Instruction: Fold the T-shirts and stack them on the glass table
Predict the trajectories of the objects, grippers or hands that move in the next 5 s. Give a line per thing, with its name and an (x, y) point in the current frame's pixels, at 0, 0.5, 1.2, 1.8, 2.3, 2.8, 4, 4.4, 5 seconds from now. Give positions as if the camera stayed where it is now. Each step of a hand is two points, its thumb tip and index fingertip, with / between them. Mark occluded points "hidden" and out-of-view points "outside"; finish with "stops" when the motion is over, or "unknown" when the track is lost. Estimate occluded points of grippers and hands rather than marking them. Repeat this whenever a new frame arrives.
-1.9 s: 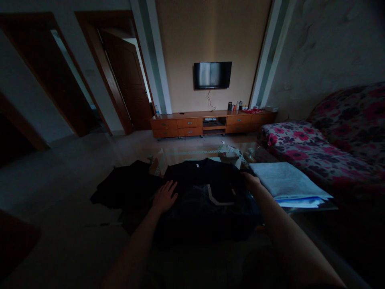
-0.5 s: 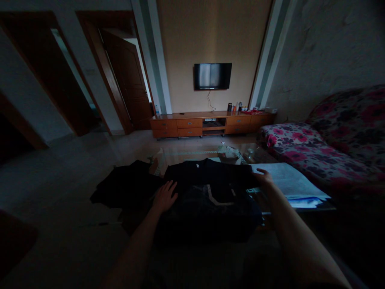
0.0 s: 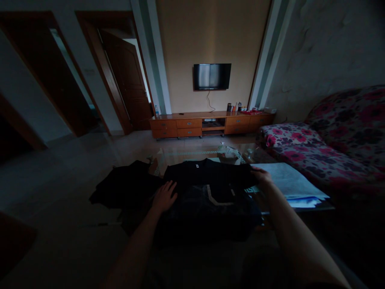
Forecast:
right hand: (251, 172)/(251, 168) (231, 178)/(223, 169) (214, 190)/(207, 181) (226, 185)/(221, 175) (246, 192)/(245, 189) unknown

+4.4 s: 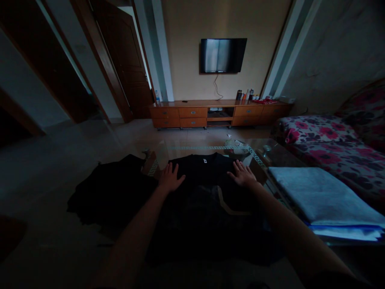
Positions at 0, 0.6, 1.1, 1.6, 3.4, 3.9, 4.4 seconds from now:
black T-shirt with printed graphic: (208, 205) (208, 203) (208, 202) (207, 196) (212, 210) stops
left hand: (184, 176)/(177, 165) (180, 183)/(179, 174) (180, 189)/(176, 177) (182, 175)/(179, 166) (150, 240)/(141, 243) unknown
right hand: (228, 173)/(234, 163) (235, 178)/(236, 171) (237, 184)/(239, 173) (232, 171)/(235, 162) (294, 241)/(298, 236) unknown

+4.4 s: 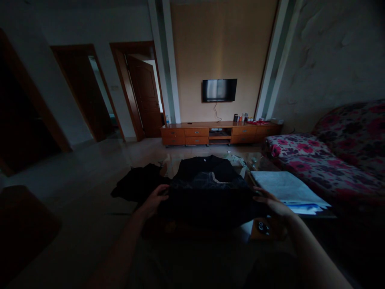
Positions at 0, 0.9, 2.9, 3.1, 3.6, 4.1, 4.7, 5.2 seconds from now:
black T-shirt with printed graphic: (208, 193) (208, 184) (208, 189) (207, 185) (208, 187) (208, 186) stops
left hand: (168, 197)/(170, 188) (167, 202)/(174, 193) (164, 185)/(164, 184) (170, 176)/(171, 176) (174, 181)/(174, 179) (172, 183)/(175, 178) (182, 186)/(184, 183) (192, 188)/(192, 182)

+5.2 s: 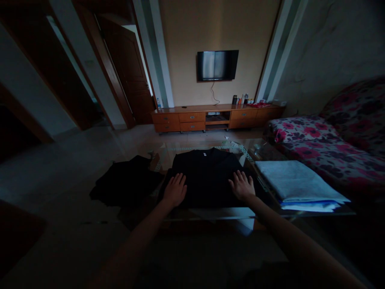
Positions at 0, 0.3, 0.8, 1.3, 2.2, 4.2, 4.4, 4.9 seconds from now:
left hand: (187, 186)/(187, 178) (204, 195)/(206, 184) (190, 195)/(187, 181) (184, 200)/(179, 185) (192, 186)/(189, 175) (177, 200)/(171, 185) (176, 200)/(171, 187) (177, 186)/(171, 176)
right hand: (229, 181)/(232, 174) (204, 190)/(205, 181) (229, 190)/(232, 178) (241, 193)/(242, 180) (221, 182)/(224, 172) (245, 195)/(248, 180) (245, 195)/(249, 181) (240, 184)/(243, 173)

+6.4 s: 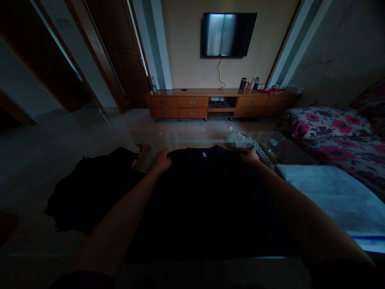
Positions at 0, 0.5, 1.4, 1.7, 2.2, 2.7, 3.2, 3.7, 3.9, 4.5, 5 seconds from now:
black T-shirt with printed graphic: (208, 201) (221, 217) outside outside hidden hidden hidden hidden hidden hidden hidden
left hand: (168, 158)/(169, 151) (157, 162)/(160, 158) (177, 231)/(192, 222) (172, 243)/(186, 236) (194, 223)/(192, 194) (206, 199)/(206, 183) (210, 205)/(205, 183) (189, 194)/(185, 177) (183, 196)/(176, 178) (172, 193)/(165, 178) (196, 222)/(199, 200)

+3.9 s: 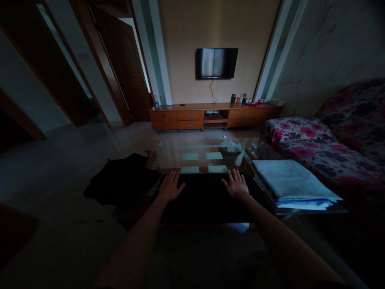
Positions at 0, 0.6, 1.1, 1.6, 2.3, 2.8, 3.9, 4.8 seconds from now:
left hand: (184, 184)/(179, 172) (176, 183)/(170, 173) (193, 197)/(195, 184) (200, 195)/(201, 183) (202, 201)/(205, 189) (194, 194)/(192, 180) (173, 178)/(169, 169) (178, 187)/(177, 177)
right hand: (223, 180)/(230, 171) (234, 179)/(241, 172) (218, 189)/(222, 177) (208, 190)/(210, 178) (208, 189)/(210, 179) unknown

